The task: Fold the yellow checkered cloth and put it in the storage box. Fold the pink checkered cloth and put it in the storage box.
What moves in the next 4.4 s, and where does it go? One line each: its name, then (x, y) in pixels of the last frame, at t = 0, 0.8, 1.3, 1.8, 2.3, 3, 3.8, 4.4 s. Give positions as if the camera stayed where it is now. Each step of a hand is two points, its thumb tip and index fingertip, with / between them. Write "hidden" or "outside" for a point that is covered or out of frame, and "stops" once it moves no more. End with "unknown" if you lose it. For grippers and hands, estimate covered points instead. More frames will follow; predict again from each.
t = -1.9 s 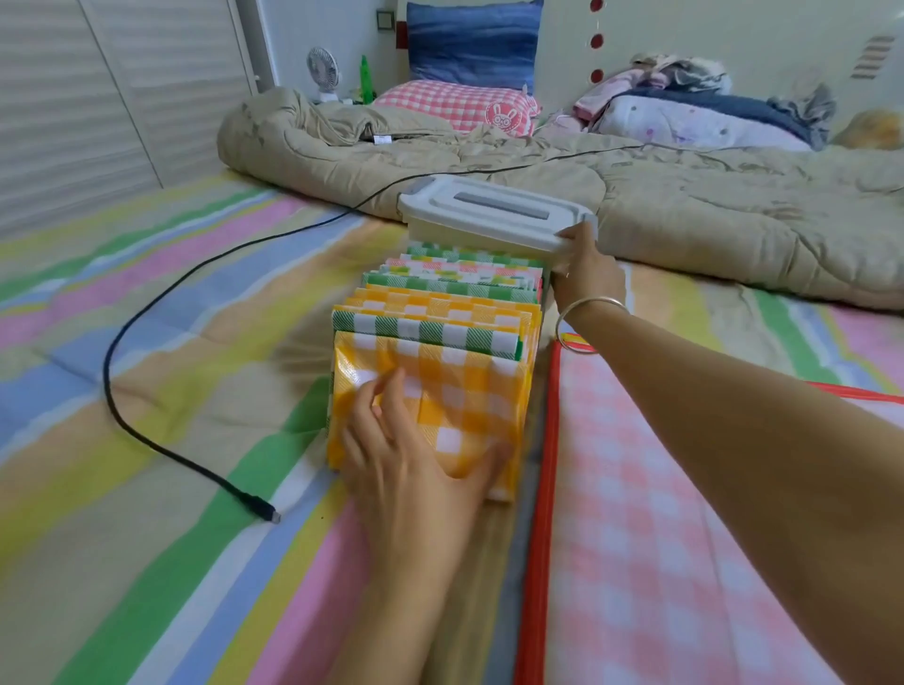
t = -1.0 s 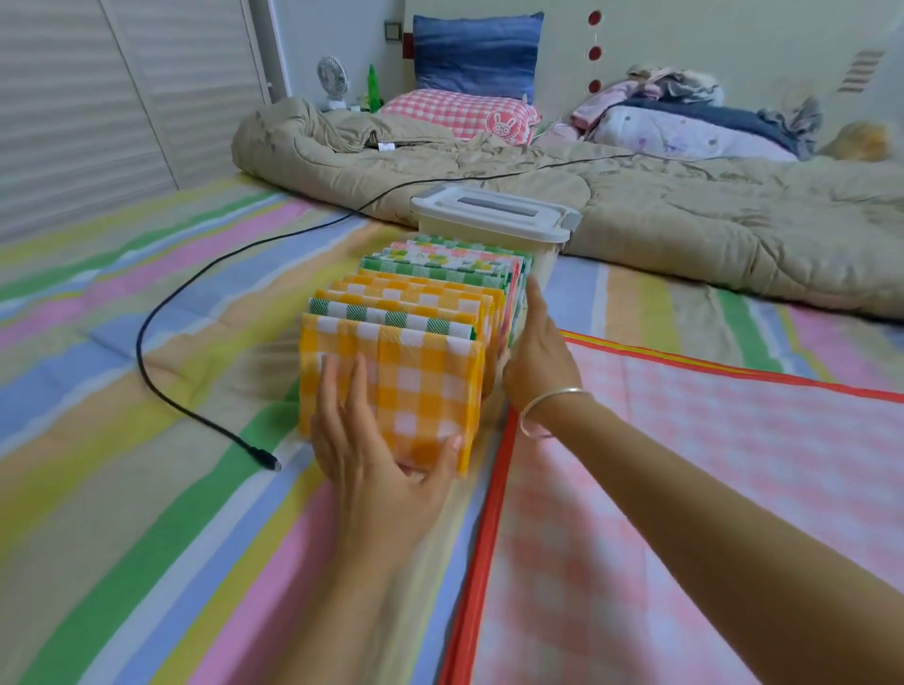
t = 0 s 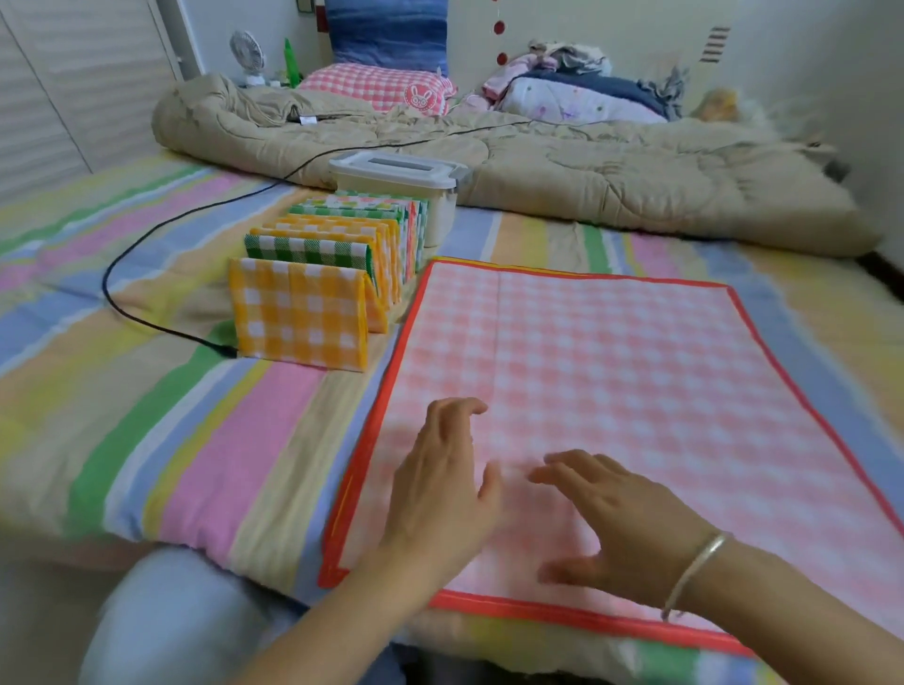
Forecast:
pink checkered cloth with red trim: (600, 417) (558, 395) (568, 423) (562, 424) (561, 423) (565, 419) (562, 413) (555, 415)
left hand: (499, 455)/(490, 402) (570, 527)/(552, 535) (576, 399)/(550, 385) (540, 428)/(520, 379) (538, 423)/(521, 369) (490, 401)/(477, 357) (482, 416)/(465, 373) (487, 427)/(475, 373)
right hand: (533, 576)/(516, 462) (671, 513)/(669, 523) (631, 377)/(636, 381) (593, 373)/(599, 376) (595, 375)/(599, 380) (596, 374)/(600, 378) (711, 444)/(699, 394) (729, 461)/(719, 414)

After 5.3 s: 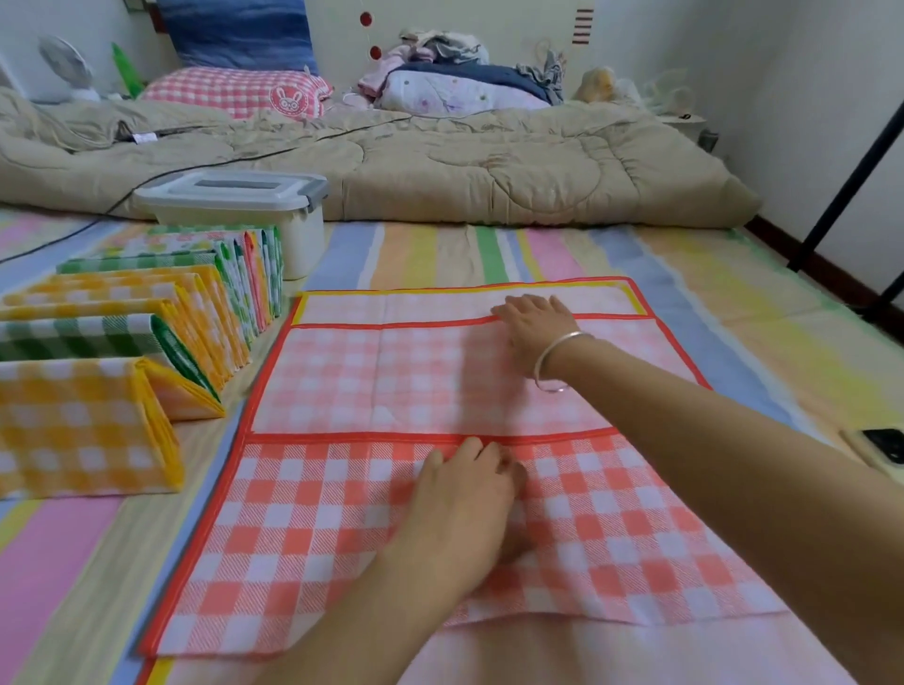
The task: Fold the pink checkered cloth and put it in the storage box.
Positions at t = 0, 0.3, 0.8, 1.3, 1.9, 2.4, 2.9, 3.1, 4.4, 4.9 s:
pink checkered cloth with red trim: (473, 445) (456, 450) (495, 451) (508, 529) (511, 534) (513, 532) (505, 524) (507, 529) (483, 527) (487, 542)
left hand: (521, 539)/(519, 486) (515, 553)/(507, 500) (524, 524)/(522, 459) (487, 614)/(486, 618) (472, 645)/(471, 636) (510, 494)/(510, 425) (507, 520)/(496, 442) (501, 515)/(489, 439) (408, 508)/(356, 416) (642, 499)/(619, 458)
right hand: (512, 339)/(497, 303) (500, 322)/(494, 312) (532, 326)/(531, 324) (561, 587)/(543, 575) (558, 626)/(559, 625) (557, 640)/(560, 639) (506, 470)/(492, 420) (572, 464)/(591, 419) (714, 446)/(714, 414) (717, 455)/(744, 440)

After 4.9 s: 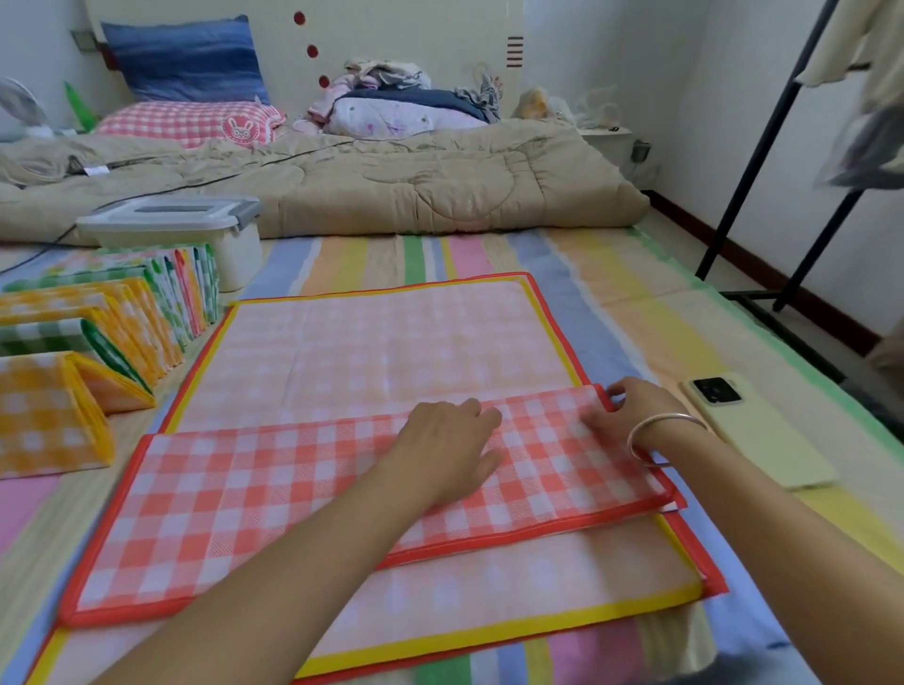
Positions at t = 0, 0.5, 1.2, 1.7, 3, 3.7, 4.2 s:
pink checkered cloth with red trim: (388, 494) (379, 496) (353, 512) (304, 507) (299, 519) (325, 514) (316, 519)
left hand: (500, 441)/(491, 414) (526, 482)/(505, 429) (533, 542)/(503, 448) (348, 413)/(373, 408) (421, 566)/(408, 460) (211, 439)/(223, 425) (243, 459)/(202, 443)
right hand: (581, 409)/(609, 397) (589, 399)/(614, 419) (551, 396)/(557, 408) (396, 443)/(426, 424) (425, 478)/(419, 436) (283, 506)/(317, 446) (250, 584)/(265, 452)

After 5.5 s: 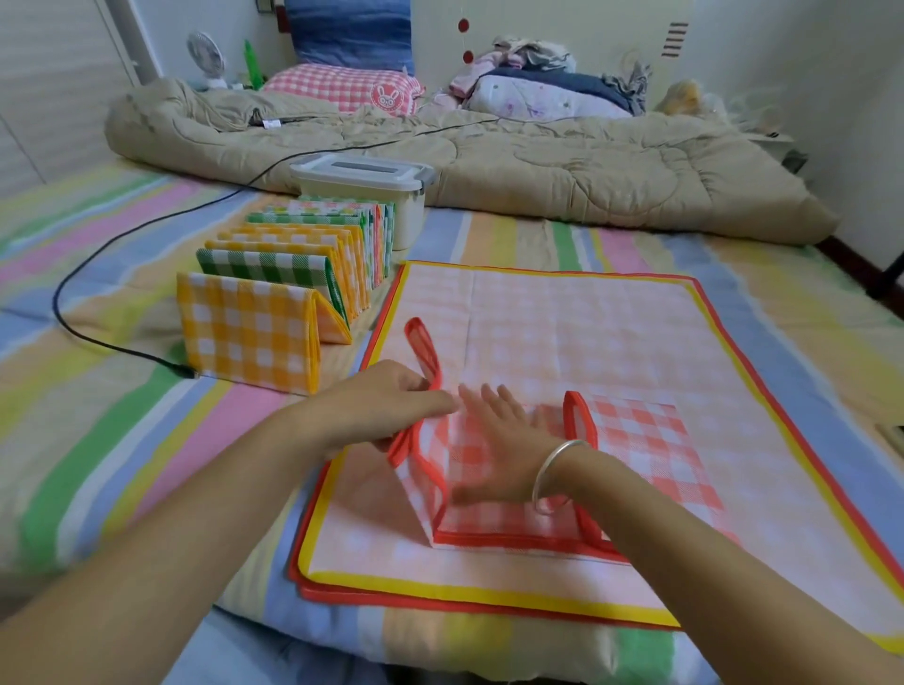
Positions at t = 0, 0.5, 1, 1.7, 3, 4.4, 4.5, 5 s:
pink checkered cloth with red trim: (544, 473) (570, 474) (566, 476) (570, 478) (569, 479) (503, 470) (505, 471) (503, 484)
left hand: (462, 399)/(421, 419) (574, 468)/(544, 486) (533, 462)/(526, 392) (564, 540)/(550, 414) (590, 520)/(579, 436) (442, 359)/(453, 343) (438, 364)/(442, 330) (504, 476)/(484, 406)
right hand: (443, 491)/(461, 378) (550, 404)/(562, 396) (550, 426)/(552, 401) (595, 477)/(590, 403) (679, 480)/(690, 460) (542, 539)/(516, 500) (537, 542)/(515, 504) (563, 481)/(524, 445)

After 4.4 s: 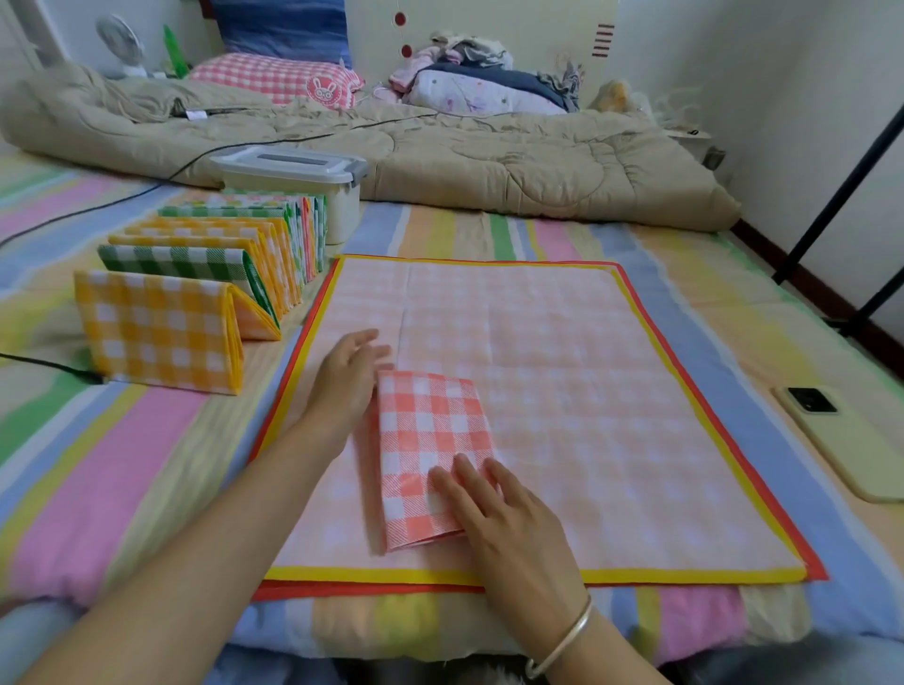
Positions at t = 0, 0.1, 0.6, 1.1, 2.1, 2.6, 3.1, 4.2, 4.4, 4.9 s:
pink checkered cloth with red trim: (434, 455) (435, 455) (432, 467) (429, 473) (388, 403) (162, 358) (212, 298) (175, 326) (164, 325) (164, 325)
left hand: (371, 349)/(383, 334) (365, 355)/(368, 320) (432, 460)/(415, 394) (433, 462)/(417, 404) (358, 397)/(308, 341) (148, 359)/(30, 328) (205, 296)/(118, 266) (124, 351)/(64, 328) (131, 363)/(58, 323) (473, 482)/(487, 469)
right hand: (470, 517)/(447, 482) (466, 521)/(447, 487) (485, 459)/(451, 428) (443, 427)/(453, 384) (454, 406)/(435, 402) (240, 325)/(240, 313) (265, 290)/(292, 227) (224, 334)/(266, 261) (230, 349)/(277, 273) (471, 488)/(490, 484)

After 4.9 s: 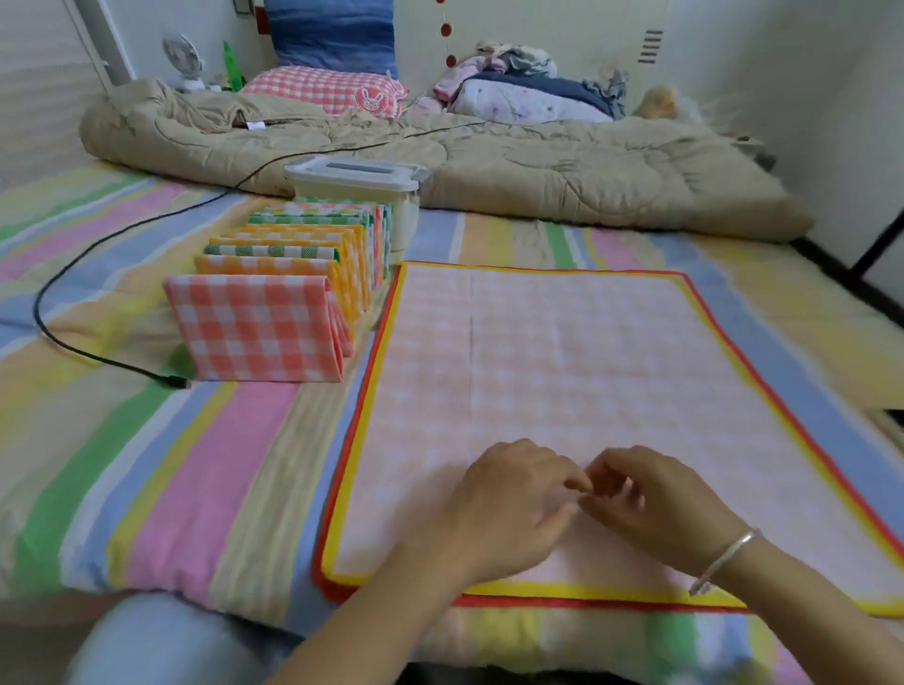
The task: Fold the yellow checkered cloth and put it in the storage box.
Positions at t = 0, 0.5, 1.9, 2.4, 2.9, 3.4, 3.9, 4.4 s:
yellow checkered cloth with yellow trim: (572, 395) (552, 401) (547, 387) (543, 388) (537, 383) (530, 401) stops
left hand: (575, 497)/(583, 484) (602, 586)/(596, 505) (525, 404)/(513, 387) (516, 405)/(503, 382) (514, 408)/(499, 383) (515, 450)/(507, 410) (453, 453)/(441, 391) (457, 460)/(447, 377)
right hand: (569, 502)/(590, 500) (638, 574)/(627, 561) (571, 336)/(569, 340) (566, 339)/(565, 338) (643, 410)/(665, 377) (678, 453)/(703, 414) (684, 461)/(709, 421) (686, 460)/(710, 421)

